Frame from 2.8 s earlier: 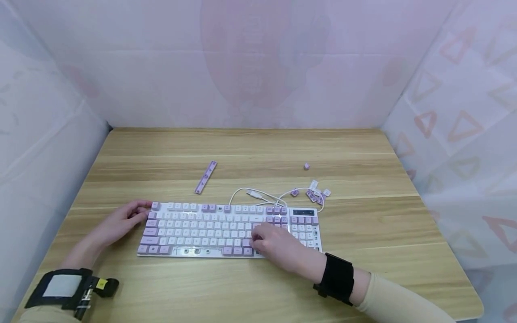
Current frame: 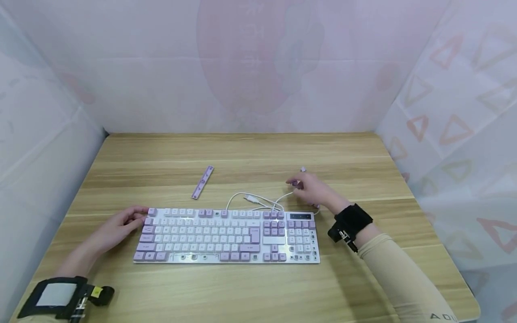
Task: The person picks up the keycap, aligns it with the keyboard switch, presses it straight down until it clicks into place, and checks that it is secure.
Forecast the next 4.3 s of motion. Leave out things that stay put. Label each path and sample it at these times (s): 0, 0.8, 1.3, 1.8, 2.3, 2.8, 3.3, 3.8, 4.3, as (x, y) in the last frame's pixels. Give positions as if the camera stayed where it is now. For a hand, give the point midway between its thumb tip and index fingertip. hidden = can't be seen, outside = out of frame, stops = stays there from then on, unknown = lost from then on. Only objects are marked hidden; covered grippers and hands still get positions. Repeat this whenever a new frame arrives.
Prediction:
small purple modifier keycap: (296, 183) (284, 184) (267, 214) (258, 254) (256, 256) stops
right hand: (283, 186) (276, 185) (257, 217) (248, 254) (247, 259) (247, 257) (252, 262) (277, 191) unknown

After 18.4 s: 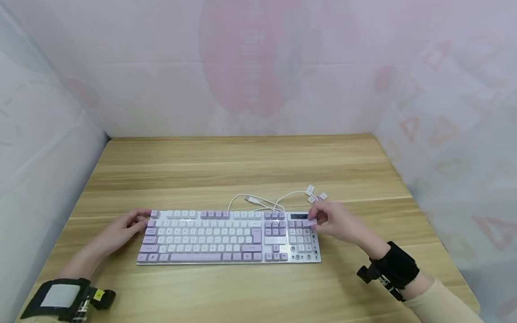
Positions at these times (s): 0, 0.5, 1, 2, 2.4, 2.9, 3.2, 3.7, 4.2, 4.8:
long purple Enter keycap: (309, 223) (319, 242) (319, 242) (318, 246) (317, 250) stops
right hand: (304, 225) (309, 243) (308, 245) (308, 249) (308, 253) (308, 256) (307, 256) (306, 254) (312, 213) unknown

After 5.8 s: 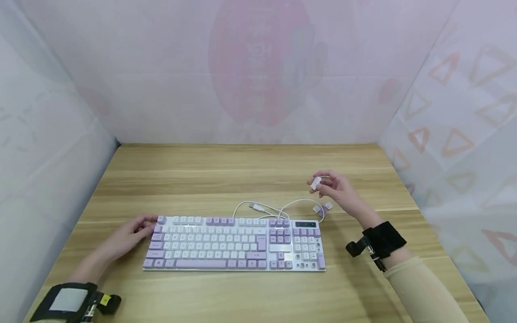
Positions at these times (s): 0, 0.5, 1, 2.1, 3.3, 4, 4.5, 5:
wide white keycap: (316, 183) (310, 191) (307, 218) (311, 221) (301, 262) stops
right hand: (307, 182) (301, 195) (297, 222) (299, 224) (295, 265) (296, 265) (298, 266) (303, 241)

